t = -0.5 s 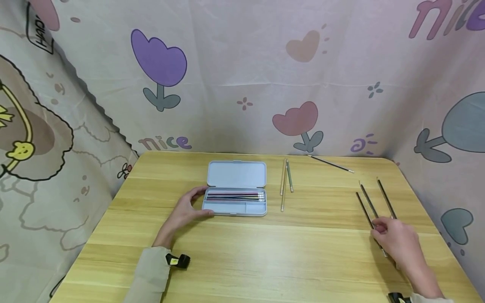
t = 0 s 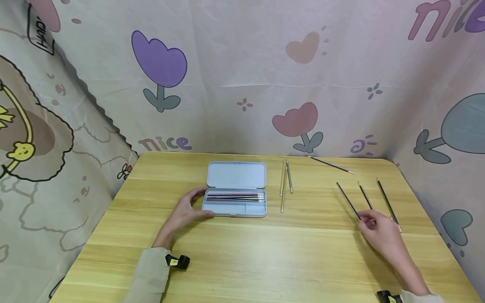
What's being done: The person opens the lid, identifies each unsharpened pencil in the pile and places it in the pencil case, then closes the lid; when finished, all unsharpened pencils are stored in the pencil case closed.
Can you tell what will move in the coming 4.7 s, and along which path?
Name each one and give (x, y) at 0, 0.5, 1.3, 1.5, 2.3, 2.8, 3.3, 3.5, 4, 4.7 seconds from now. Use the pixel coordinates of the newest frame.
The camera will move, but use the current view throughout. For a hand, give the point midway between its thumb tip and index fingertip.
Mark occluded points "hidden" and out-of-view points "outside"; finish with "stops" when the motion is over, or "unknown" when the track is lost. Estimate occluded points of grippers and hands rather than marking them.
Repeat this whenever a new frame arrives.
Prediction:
dark unsharpened pencil: (355, 211) (326, 206) (288, 195) (280, 190) (246, 191) (238, 193) (234, 194) stops
right hand: (357, 221) (331, 212) (295, 200) (288, 196) (254, 192) (247, 192) (244, 192) (247, 191) (261, 178) (263, 175)

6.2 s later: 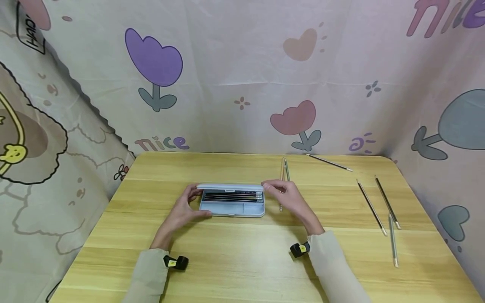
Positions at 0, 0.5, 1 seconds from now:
right hand: (258, 188) (254, 199) (254, 201)

